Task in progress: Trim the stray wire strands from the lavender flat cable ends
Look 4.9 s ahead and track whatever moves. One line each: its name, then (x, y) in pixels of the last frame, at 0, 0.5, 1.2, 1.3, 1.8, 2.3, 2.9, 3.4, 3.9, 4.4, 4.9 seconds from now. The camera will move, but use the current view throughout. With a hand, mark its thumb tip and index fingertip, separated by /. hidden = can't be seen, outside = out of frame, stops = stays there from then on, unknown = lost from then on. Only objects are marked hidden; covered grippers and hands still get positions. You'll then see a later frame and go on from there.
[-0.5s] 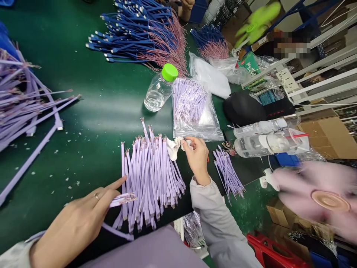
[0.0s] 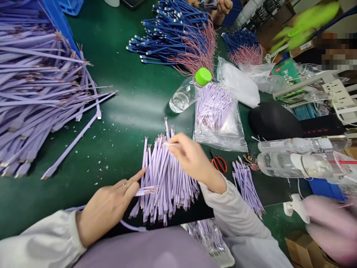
orange-handled scissors: (216, 160) (216, 160) (216, 160) (216, 160) (216, 160) (216, 160) (216, 160) (216, 160) (214, 162) (239, 189) (174, 141)
small white cloth: (168, 144) (142, 153) (141, 157) (141, 152) (141, 154) (142, 159) (147, 136) (200, 182) (200, 182) (200, 182) hidden
small bunch of lavender cables: (131, 196) (138, 193) (138, 193) (138, 192) (138, 192) (138, 191) (138, 190) (116, 170) (129, 161) (130, 169) (128, 174)
left hand: (123, 190)/(138, 190) (126, 189)/(134, 194) (125, 190)/(134, 193) (127, 190)/(134, 193) (127, 189)/(134, 193) (127, 189)/(135, 192) (127, 187)/(138, 185) (137, 149)/(130, 159) (143, 145)/(141, 152) (149, 145)/(143, 147) (147, 153)/(142, 151)
right hand: (172, 146)/(174, 150) (145, 152)/(145, 156) (149, 153)/(144, 158) (149, 151)/(144, 156) (148, 149)/(144, 153) (148, 155)/(144, 159) (153, 134)/(149, 138) (213, 165)/(207, 167) (217, 168)/(218, 165) (233, 184)/(231, 182) (158, 143)/(154, 131)

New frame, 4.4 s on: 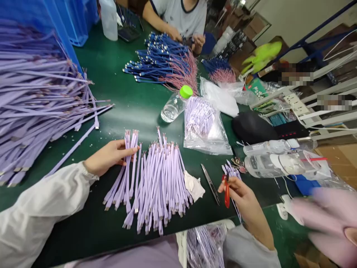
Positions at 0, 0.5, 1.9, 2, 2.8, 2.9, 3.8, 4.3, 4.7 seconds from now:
orange-handled scissors: (227, 186) (165, 143) (156, 143) (155, 144) (153, 147) (154, 147) (146, 147) stops
small bunch of lavender cables: (126, 173) (123, 177) (124, 177) (124, 178) (124, 180) stops
left hand: (143, 148)/(138, 152) (142, 156)/(137, 156) (141, 150)/(137, 152) (140, 149)/(139, 149) (143, 148)/(138, 155) (142, 148)/(139, 154) (140, 148)/(134, 149) stops
right hand: (222, 183)/(221, 182) (151, 146)/(148, 136) (155, 142)/(147, 141) (155, 143)/(146, 138) (151, 145)/(141, 139) (152, 144)/(144, 143) (148, 150)/(145, 145) (157, 147)/(150, 143) (156, 147)/(150, 144)

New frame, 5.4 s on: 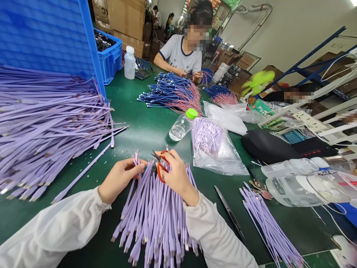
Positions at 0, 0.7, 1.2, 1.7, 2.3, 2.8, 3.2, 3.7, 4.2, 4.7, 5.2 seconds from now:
orange-handled scissors: (160, 162) (172, 171) (166, 174) (167, 175) (174, 168) (170, 170) (165, 175) (158, 187) (156, 186) (159, 180) (181, 161)
left hand: (149, 164)/(148, 166) (152, 171)/(150, 174) (156, 171)/(153, 172) (154, 172)/(152, 174) (156, 169)/(150, 172) (155, 169)/(147, 174) (154, 169)/(145, 172) (151, 167)/(150, 162) (151, 168)/(151, 162) (151, 170)/(153, 161) (154, 170)/(155, 170)
right hand: (160, 163)/(156, 153) (173, 175)/(172, 170) (177, 177)/(171, 172) (179, 175)/(172, 176) (170, 171)/(163, 166) (165, 171)/(157, 167) (162, 174)/(155, 169) (147, 195)/(155, 206) (145, 192)/(153, 208) (150, 183)/(156, 201) (171, 162)/(171, 167)

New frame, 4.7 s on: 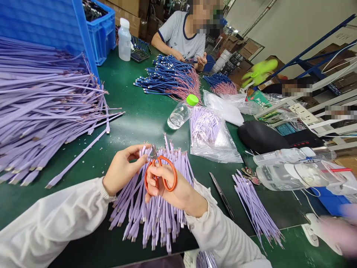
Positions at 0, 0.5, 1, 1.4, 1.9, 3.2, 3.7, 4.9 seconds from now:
orange-handled scissors: (157, 165) (181, 147) (168, 157) (165, 159) (166, 157) (133, 181) (133, 180) (144, 183)
left hand: (149, 155)/(150, 147) (153, 156)/(153, 156) (153, 154)/(152, 157) (152, 157)/(151, 154) (153, 157)/(153, 155) (16, 65)/(6, 51) unknown
right hand: (148, 168)/(155, 184) (170, 148)/(170, 153) (165, 158)/(156, 156) (164, 160)/(152, 154) (161, 158)/(152, 156) (139, 179)/(130, 181) (139, 178)/(132, 180) (148, 181)/(151, 186)

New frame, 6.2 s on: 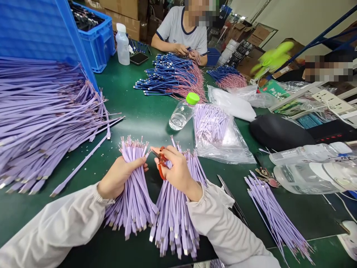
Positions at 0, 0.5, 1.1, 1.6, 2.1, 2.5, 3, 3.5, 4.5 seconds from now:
orange-handled scissors: (161, 162) (164, 161) (157, 168) (156, 169) (157, 168) (157, 169) (157, 170) (157, 169) (166, 157)
right hand: (158, 158)/(151, 152) (153, 164)/(152, 169) (146, 173)/(156, 185) (146, 174)/(150, 183) (147, 174)/(150, 180) (147, 173)/(149, 181) (151, 178)/(149, 178) (153, 176)/(151, 178) (161, 157)/(154, 149)

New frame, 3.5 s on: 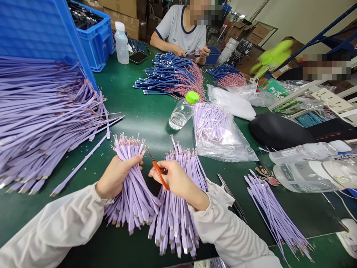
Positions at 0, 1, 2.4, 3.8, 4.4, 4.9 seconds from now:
orange-handled scissors: (157, 168) (166, 156) (161, 159) (155, 170) (162, 159) (170, 155)
left hand: (146, 154)/(141, 154) (152, 158)/(149, 157) (151, 156)/(147, 154) (148, 153)/(142, 160) (152, 156)/(148, 154) (151, 155)/(148, 160)
right hand: (153, 175)/(151, 177) (161, 156)/(154, 148) (160, 158)/(151, 152) (142, 174)/(147, 185) (157, 161)/(151, 146) (164, 154)/(158, 143)

